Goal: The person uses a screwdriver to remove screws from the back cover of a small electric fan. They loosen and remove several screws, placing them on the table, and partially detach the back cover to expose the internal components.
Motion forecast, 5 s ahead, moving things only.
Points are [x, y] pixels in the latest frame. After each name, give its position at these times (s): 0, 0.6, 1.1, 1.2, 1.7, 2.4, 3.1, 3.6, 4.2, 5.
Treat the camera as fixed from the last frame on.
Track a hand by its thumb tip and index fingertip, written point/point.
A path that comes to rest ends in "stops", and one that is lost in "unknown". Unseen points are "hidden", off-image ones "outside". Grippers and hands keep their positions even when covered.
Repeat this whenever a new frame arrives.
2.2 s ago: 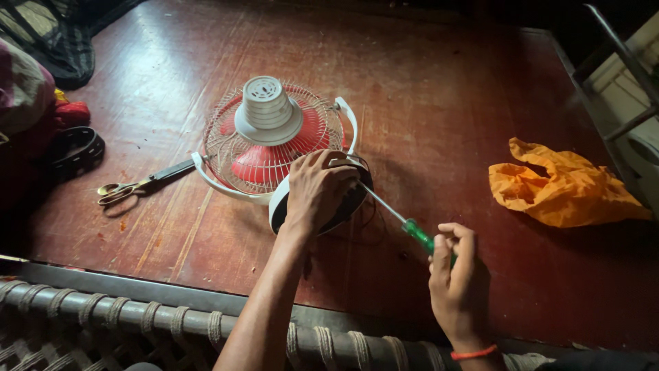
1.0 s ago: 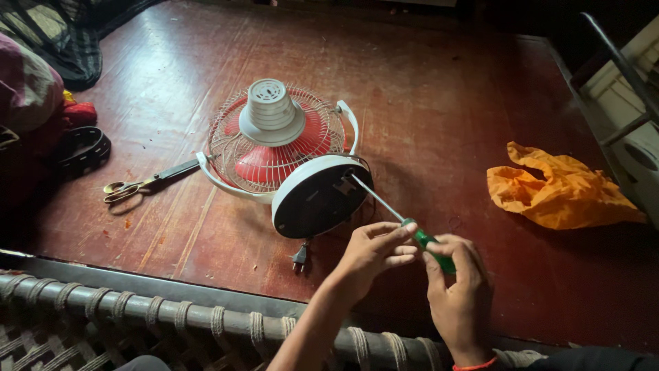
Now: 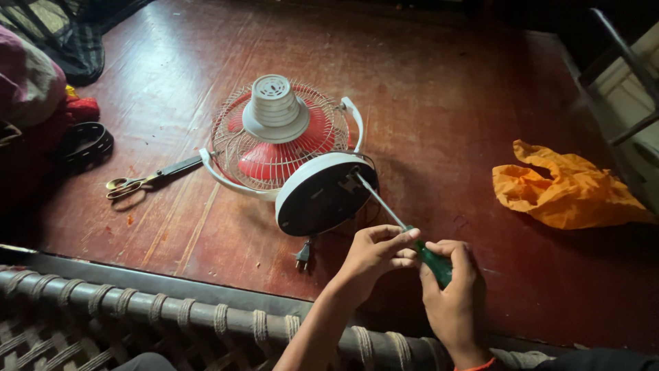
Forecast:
green-handled screwdriver: [410, 232] [414, 231] [412, 234] [413, 231] [410, 234] [411, 236] [416, 235] [456, 273] [459, 260] [331, 288]
screw with black rubber foot: [355, 172] [355, 172] [355, 172] [355, 172] [355, 172] [355, 172] [359, 178] [391, 231] [410, 238] [438, 248]
left hand: [412, 233]/[415, 237] [414, 238]/[422, 233] [415, 237]/[423, 236] [420, 239]/[423, 241] [420, 237]/[422, 232] [403, 234]/[410, 223] [355, 171]/[363, 178] [388, 220]/[394, 221] [399, 238]/[410, 240] [295, 244]/[304, 241]
right hand: [423, 258]/[434, 247] [433, 255]/[432, 254] [434, 256]/[434, 253] [433, 255]/[441, 246] [426, 263]/[436, 253] [434, 254]/[428, 256] [428, 263]/[436, 257] [477, 300]/[483, 289] [474, 284]/[481, 273] [341, 307]/[344, 295]

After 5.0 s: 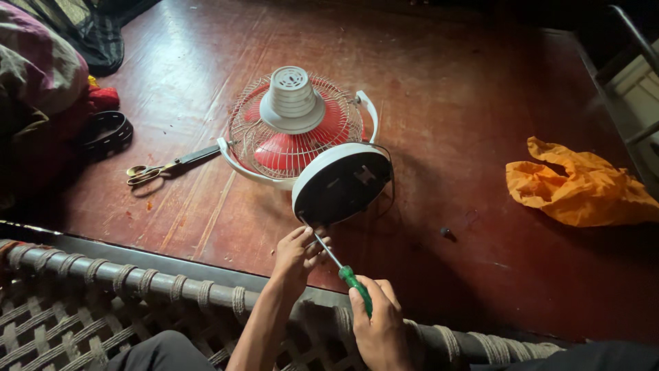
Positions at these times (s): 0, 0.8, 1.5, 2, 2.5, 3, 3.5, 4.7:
green-handled screwdriver: [343, 270] [341, 273] [334, 274] [338, 276] [336, 275] [330, 278] [327, 284] [318, 288]
left hand: [307, 229]/[316, 227] [301, 221]/[296, 213] [302, 185]/[307, 172] [310, 217]/[309, 230] [308, 221]/[308, 227] [309, 224]/[312, 229] [310, 229]/[313, 231] [314, 231]/[315, 236]
right hand: [353, 288]/[355, 278] [350, 291]/[352, 285] [338, 300]/[346, 280] [340, 291]/[349, 283] [350, 289]/[341, 302] [346, 295]/[340, 299] [347, 305]/[347, 305] [331, 345]/[331, 332]

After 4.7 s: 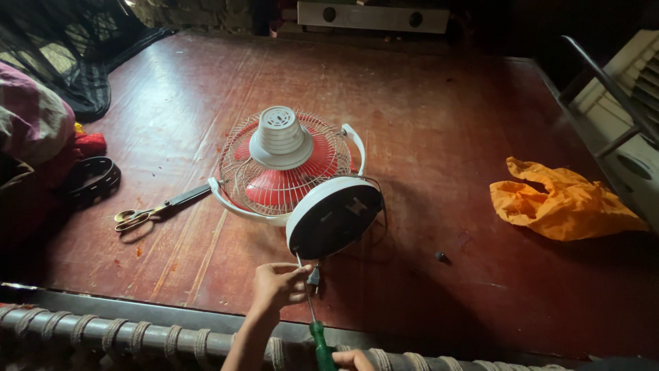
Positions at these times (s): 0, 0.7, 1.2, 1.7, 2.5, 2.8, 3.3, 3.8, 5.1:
green-handled screwdriver: [315, 324] [315, 326] [322, 321] [328, 318] [337, 312] [335, 313] stops
right hand: outside/[331, 370] outside/[328, 362] [342, 365]/[337, 346] unknown

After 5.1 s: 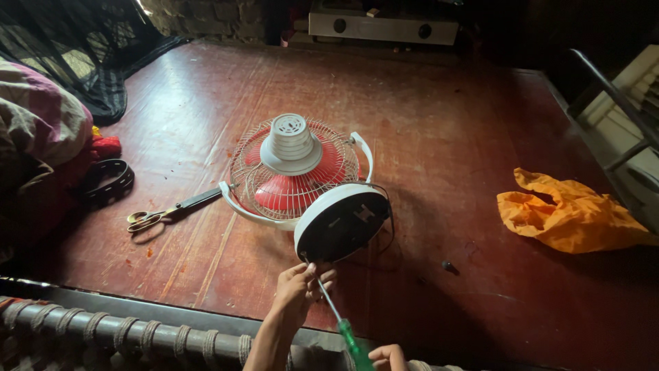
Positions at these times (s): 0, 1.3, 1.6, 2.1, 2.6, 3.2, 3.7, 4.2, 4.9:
green-handled screwdriver: [342, 323] [346, 324] [342, 327] [345, 323] [345, 323] [342, 324] [342, 323] [347, 325] [367, 318]
screw with black rubber foot: [304, 255] [307, 260] [307, 263] [307, 262] [307, 261] hidden hidden [310, 262] [321, 267]
left hand: [313, 263]/[323, 264] [305, 258]/[316, 258] [303, 259]/[317, 256] [301, 257]/[311, 260] [301, 259]/[307, 260] [300, 259]/[309, 259] [300, 256]/[309, 259] [302, 261]/[307, 262] [314, 266]/[318, 264]
right hand: [366, 352]/[366, 351] [357, 352]/[370, 342] [351, 354]/[361, 340] [359, 344]/[360, 337] [364, 341]/[361, 337] [362, 341]/[359, 337] [360, 342]/[356, 335] [368, 337]/[361, 335] [374, 336]/[375, 320]

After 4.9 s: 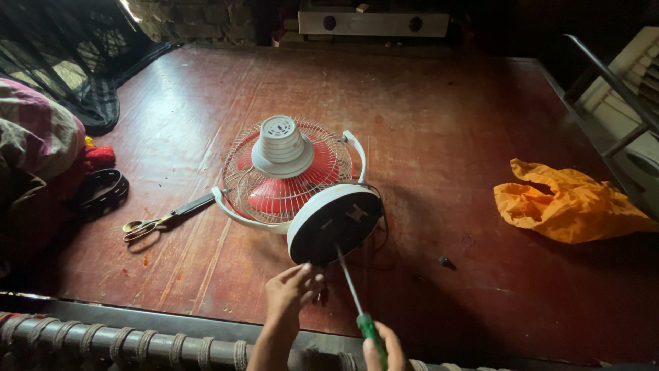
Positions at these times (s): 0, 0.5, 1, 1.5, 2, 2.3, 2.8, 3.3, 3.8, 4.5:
green-handled screwdriver: [362, 316] [373, 274] [368, 273] [371, 274] stops
screw with black rubber foot: [312, 268] [353, 281] [357, 286] [361, 288] [364, 290] [361, 292] [362, 293] [362, 294] stops
left hand: [307, 267]/[311, 265] [350, 285]/[351, 276] [356, 293]/[360, 277] [361, 292]/[365, 283] [365, 297]/[366, 286] [360, 293]/[365, 288] [367, 304]/[366, 282] [363, 298]/[366, 289] [363, 302]/[358, 289] [355, 293]/[362, 292]
right hand: [371, 334]/[372, 318] [358, 284]/[361, 282] [363, 284]/[362, 286] [367, 283]/[365, 288] [368, 283]/[369, 289] [368, 285]/[366, 293] [369, 286]/[367, 289] [370, 289]/[367, 298] [368, 291]/[367, 301] [369, 291]/[369, 303]

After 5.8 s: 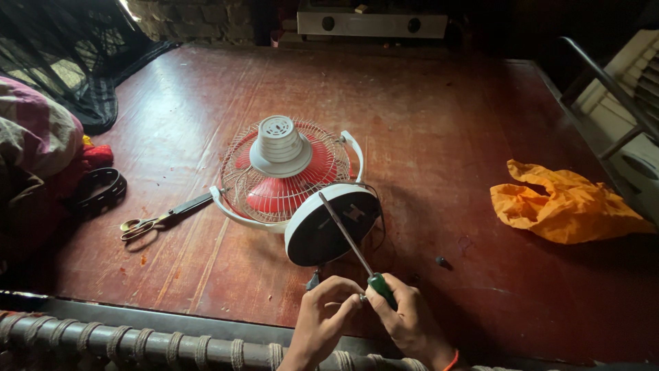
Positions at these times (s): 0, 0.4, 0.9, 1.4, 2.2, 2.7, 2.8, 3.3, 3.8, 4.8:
green-handled screwdriver: [373, 275] [373, 275] [374, 271] [380, 271] [374, 282] [402, 262] [426, 253] [451, 254] [405, 289] [416, 264]
screw with black rubber foot: [362, 298] [364, 295] [365, 292] [367, 292] [367, 297] hidden hidden hidden [466, 271] [466, 271]
left hand: [363, 300]/[363, 290] [366, 303]/[367, 291] [369, 306]/[365, 288] [365, 298]/[369, 290] [368, 302]/[366, 298] [381, 280]/[380, 291] [377, 284]/[370, 280] [331, 295]/[318, 284] [339, 261]/[339, 258] [358, 200]/[355, 194]
right hand: [369, 288]/[371, 300] [369, 288]/[373, 301] [370, 286]/[373, 300] [374, 286]/[372, 293] [369, 296]/[373, 306] [399, 274]/[405, 285] [418, 264]/[425, 277] [439, 261]/[447, 274] [403, 293]/[413, 303] [413, 265]/[422, 281]

